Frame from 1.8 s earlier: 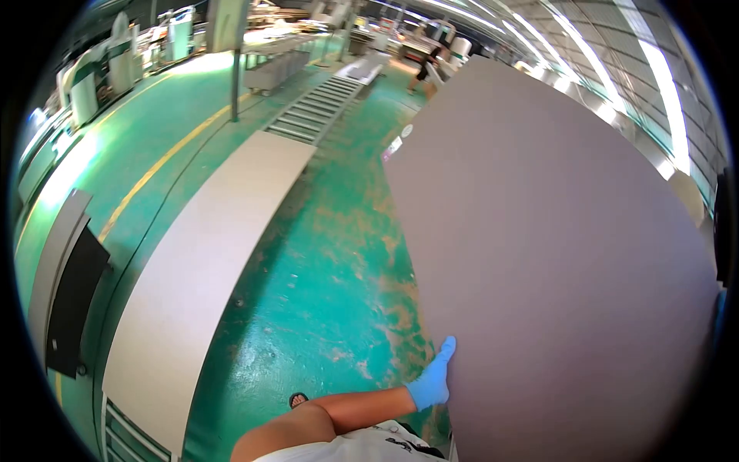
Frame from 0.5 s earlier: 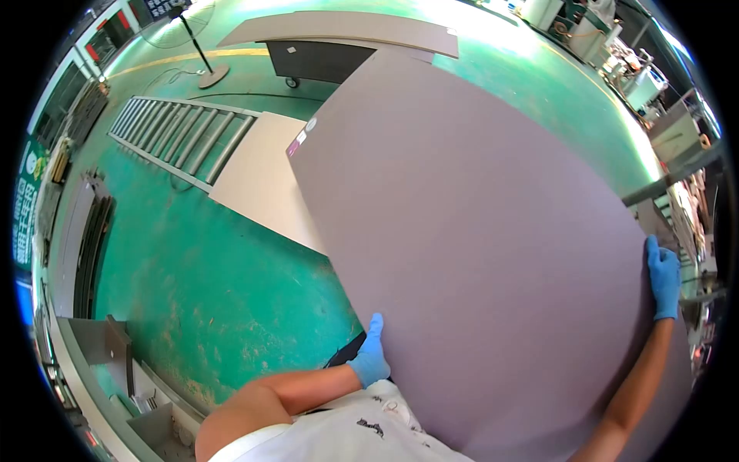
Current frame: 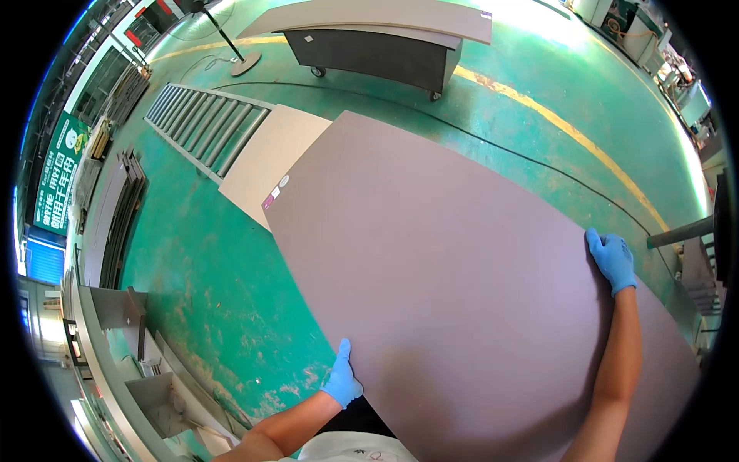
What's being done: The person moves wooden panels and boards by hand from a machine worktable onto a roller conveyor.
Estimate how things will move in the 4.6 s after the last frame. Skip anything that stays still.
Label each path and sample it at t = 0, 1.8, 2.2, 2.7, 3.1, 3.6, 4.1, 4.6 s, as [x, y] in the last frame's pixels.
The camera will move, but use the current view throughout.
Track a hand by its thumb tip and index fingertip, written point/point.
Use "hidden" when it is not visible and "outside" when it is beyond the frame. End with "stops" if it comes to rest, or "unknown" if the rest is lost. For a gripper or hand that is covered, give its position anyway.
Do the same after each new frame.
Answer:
wide grey panel with stickers: [456, 295] [486, 272] stops
left hand: [348, 340]/[373, 342] [371, 332]/[367, 335] [391, 303]/[389, 308] [417, 321]/[409, 324] [359, 433]/[357, 428] [332, 415]/[332, 406] [301, 373]/[298, 365] [310, 404]/[313, 395]
right hand: [594, 231]/[603, 256] [480, 423]/[476, 427] [354, 458]/[345, 459] [311, 459]/[310, 453] outside/[277, 456] outside/[277, 458] [254, 455]/[255, 450] [223, 404]/[231, 407]

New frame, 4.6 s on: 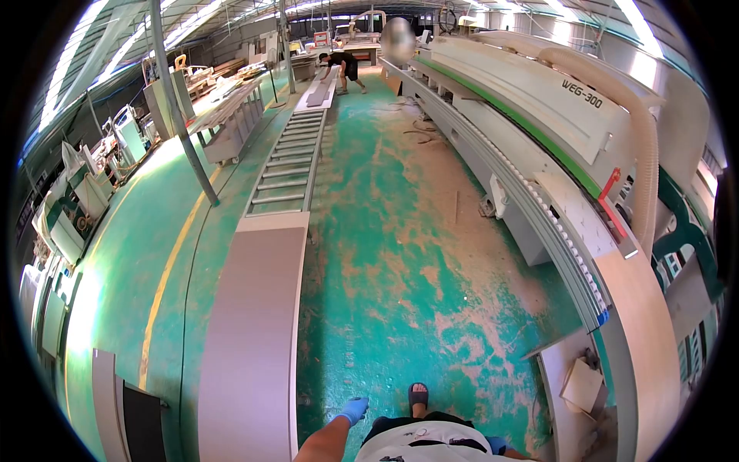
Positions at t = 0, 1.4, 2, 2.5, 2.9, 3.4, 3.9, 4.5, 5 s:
left hand: [368, 399]/[367, 402] [351, 423]/[353, 427] [352, 425]/[353, 428] [353, 430]/[354, 434] [360, 430]/[361, 433] [400, 429]/[399, 432] [435, 415]/[429, 419] [450, 405]/[444, 409] [503, 400]/[496, 403]
right hand: [479, 446]/[479, 439] [480, 432]/[479, 434] [476, 434]/[474, 435] [475, 444]/[473, 440] [486, 444]/[484, 444] [514, 435]/[510, 437] [506, 450]/[503, 453] [541, 430]/[534, 431] outside

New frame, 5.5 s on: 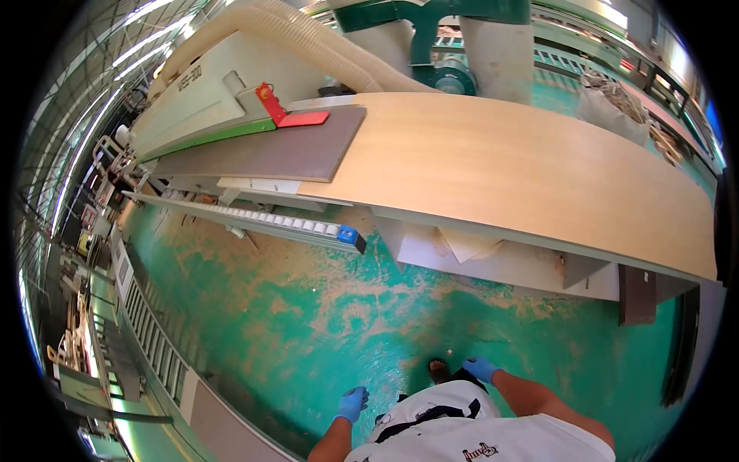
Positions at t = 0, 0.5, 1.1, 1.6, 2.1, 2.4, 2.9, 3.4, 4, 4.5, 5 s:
long grey panel with drilled holes: [237, 156] [237, 156] [237, 156] [237, 156] [237, 156] [237, 156] [237, 156] [237, 156] [237, 156] [522, 163] [509, 171]
left hand: [363, 389]/[365, 389] [374, 436]/[377, 437] [414, 456]/[416, 453] [512, 447]/[507, 450] [480, 424]/[479, 422] [494, 388]/[491, 387] [506, 392]/[505, 392] [512, 371]/[508, 372] [521, 373]/[517, 375] [526, 378]/[523, 380] [529, 371]/[523, 375]
right hand: [464, 363]/[465, 364] [367, 202]/[361, 183] [425, 198]/[425, 169] [491, 217]/[491, 184] [487, 235]/[483, 200] [502, 299]/[484, 275] [551, 214]/[546, 188] [564, 218]/[559, 193] [566, 184]/[559, 163] [547, 136]/[547, 122] [532, 127]/[533, 117]

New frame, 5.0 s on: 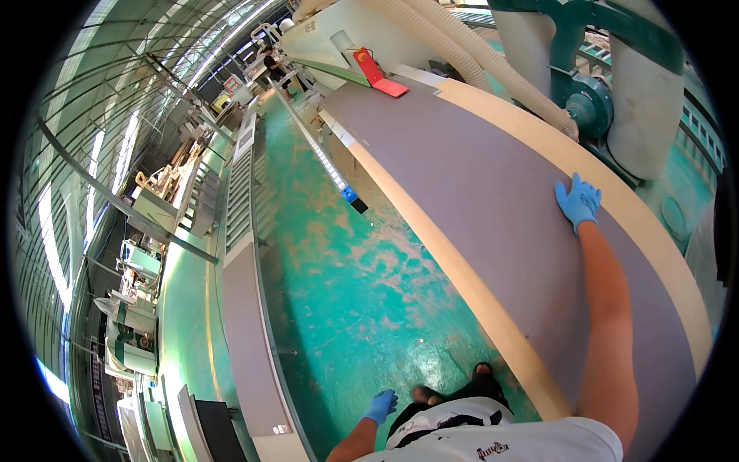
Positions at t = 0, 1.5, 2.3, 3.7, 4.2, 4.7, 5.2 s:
long grey panel with drilled holes: [502, 219] [509, 231] [506, 280] [521, 315] [519, 324] [531, 343] [535, 363]
left hand: [393, 391]/[393, 392] [483, 307]/[482, 301] [491, 382]/[495, 368] [492, 411]/[495, 392] [498, 435]/[498, 416] [537, 461]/[545, 459] outside
right hand: [562, 187]/[578, 176] [569, 214]/[578, 209] [587, 277]/[596, 267] [626, 338]/[631, 351] [631, 354]/[635, 354] [658, 386]/[660, 380] [668, 398]/[672, 392]

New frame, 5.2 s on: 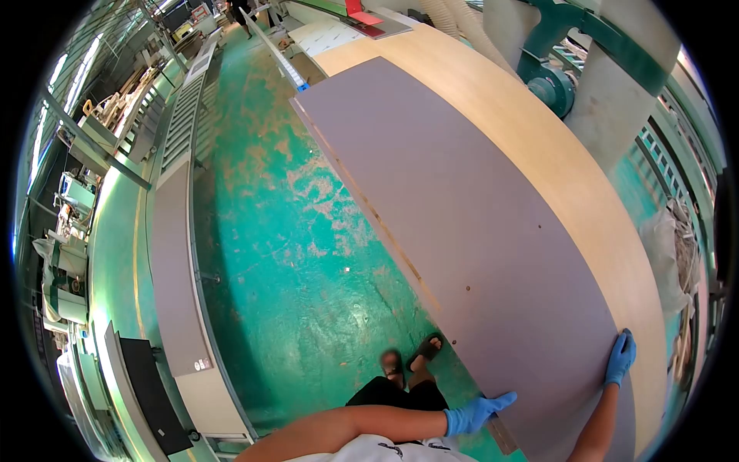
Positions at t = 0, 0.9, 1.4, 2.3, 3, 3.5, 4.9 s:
long grey panel with drilled holes: [485, 254] [497, 264] [507, 268] [229, 256] [77, 309] [110, 284] [181, 288]
left hand: [512, 395]/[516, 395] [508, 402]/[519, 388] [465, 334]/[480, 324] [169, 399]/[190, 388] [106, 345]/[105, 329] [127, 340]/[127, 322] [172, 314]/[178, 311]
right hand: [625, 335]/[626, 331] [635, 371]/[633, 361] [629, 366]/[629, 366] unknown

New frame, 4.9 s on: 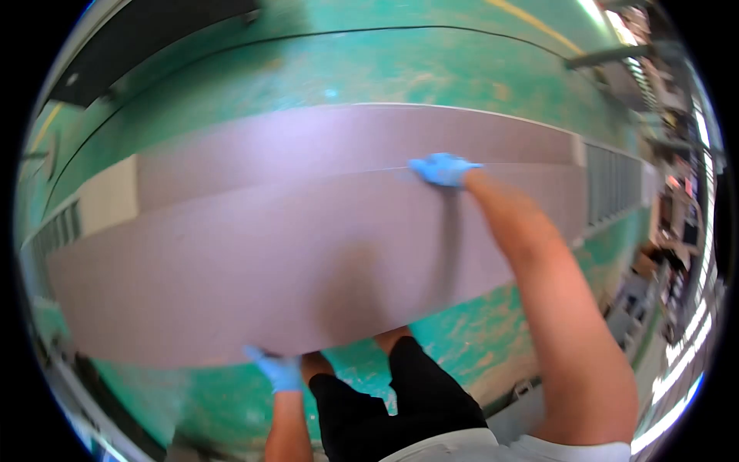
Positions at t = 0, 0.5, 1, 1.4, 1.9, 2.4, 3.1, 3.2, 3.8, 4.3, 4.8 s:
long grey panel with drilled holes: [335, 260] [316, 237] [433, 283] stops
left hand: [246, 344]/[261, 322] [299, 304]/[312, 296] [291, 384]/[297, 377] [228, 384]/[230, 382] [356, 386]/[352, 384] outside outside outside outside outside outside
right hand: [415, 167]/[429, 168] [444, 131]/[452, 138] [506, 314]/[498, 325] outside outside outside outside outside outside outside outside

